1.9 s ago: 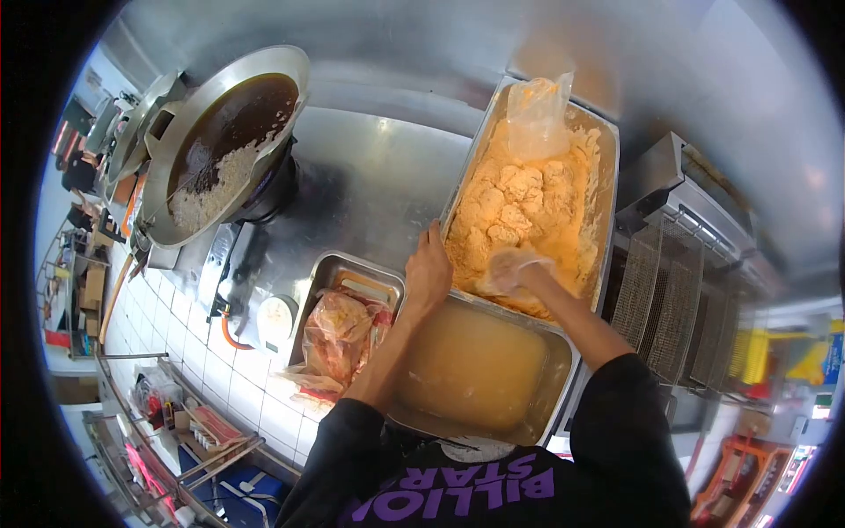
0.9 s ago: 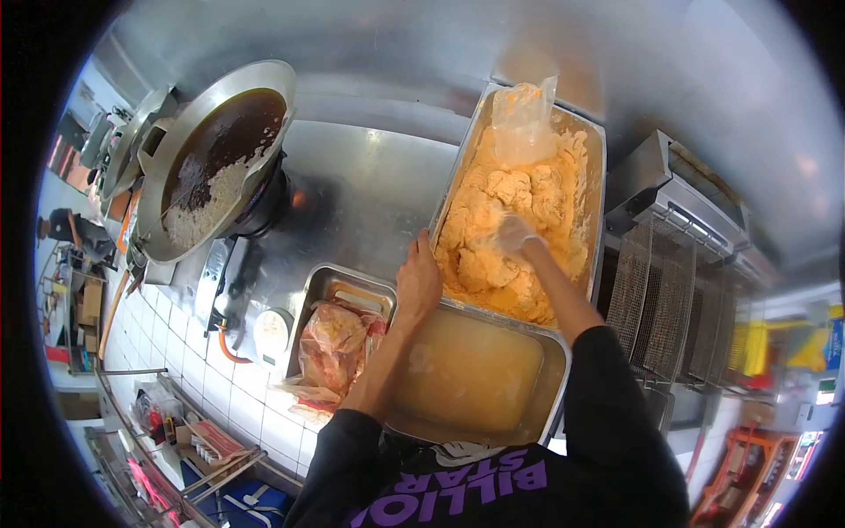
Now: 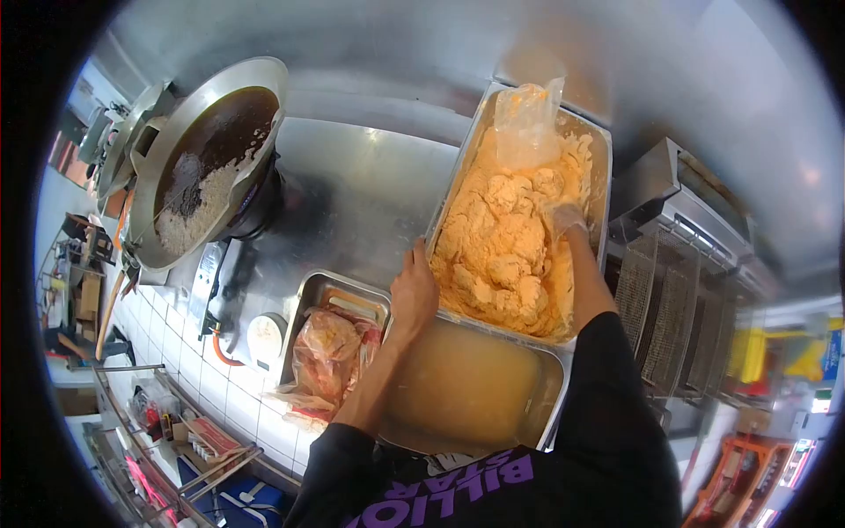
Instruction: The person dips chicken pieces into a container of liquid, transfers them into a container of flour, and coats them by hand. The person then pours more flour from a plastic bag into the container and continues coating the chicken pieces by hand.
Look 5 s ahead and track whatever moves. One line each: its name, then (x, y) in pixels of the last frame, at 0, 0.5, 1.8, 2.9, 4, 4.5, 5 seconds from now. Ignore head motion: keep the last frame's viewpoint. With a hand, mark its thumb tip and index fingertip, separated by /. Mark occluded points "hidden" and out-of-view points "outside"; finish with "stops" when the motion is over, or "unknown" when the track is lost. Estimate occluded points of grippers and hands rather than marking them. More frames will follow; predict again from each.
flour-coated chicken pieces: (508, 248) (501, 257) (507, 253) (517, 265) (509, 260) (493, 270) (498, 269)
right hand: (556, 231)/(562, 217) (494, 232)/(492, 233) (521, 228)/(516, 219) (541, 220)/(542, 213) (523, 215)/(527, 214) (476, 231)/(475, 224) (477, 239)/(473, 224)

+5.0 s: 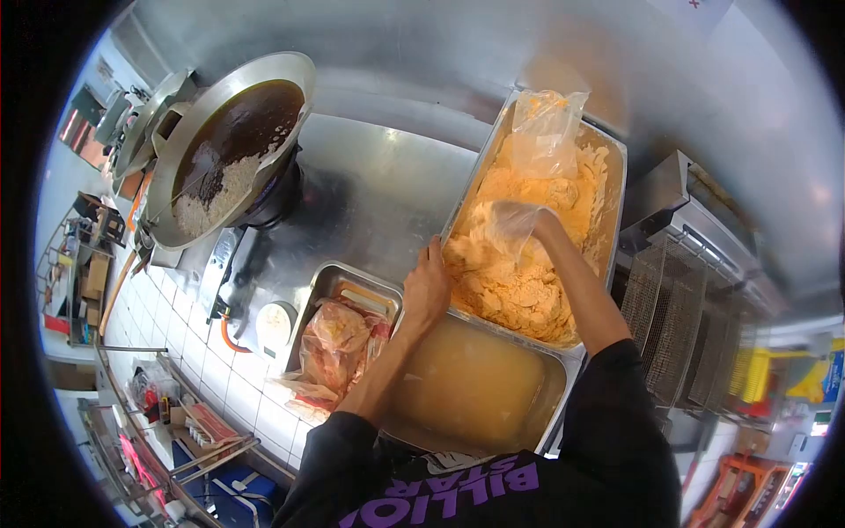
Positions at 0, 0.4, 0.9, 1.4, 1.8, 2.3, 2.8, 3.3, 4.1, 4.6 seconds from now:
flour-coated chicken pieces: (510, 271) (512, 272) (514, 263) (505, 262) (515, 280) (522, 269) (515, 249) stops
right hand: (490, 240)/(487, 226) (494, 238)/(498, 232) (560, 198)/(565, 195) (483, 196)/(487, 194) (493, 240)/(489, 232) (544, 296)/(529, 281) (479, 239)/(484, 233) (462, 286)/(466, 280) (551, 313)/(542, 289) (512, 278)/(522, 281)

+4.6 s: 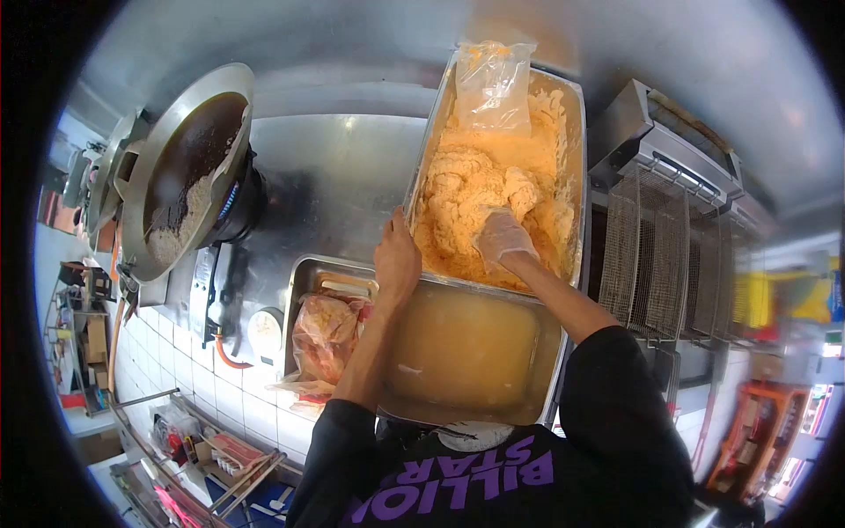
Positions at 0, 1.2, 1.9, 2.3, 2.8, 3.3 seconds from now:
left hand: (403, 232)/(397, 204) (406, 232)/(394, 203) (406, 235)/(396, 203) (405, 234)/(396, 203) (404, 233)/(395, 205) (460, 214)/(446, 194)
right hand: (486, 235)/(497, 235) (479, 242)/(475, 247) (527, 276)/(530, 272) (483, 261)/(482, 249) (478, 205)/(484, 194) (506, 257)/(503, 240)

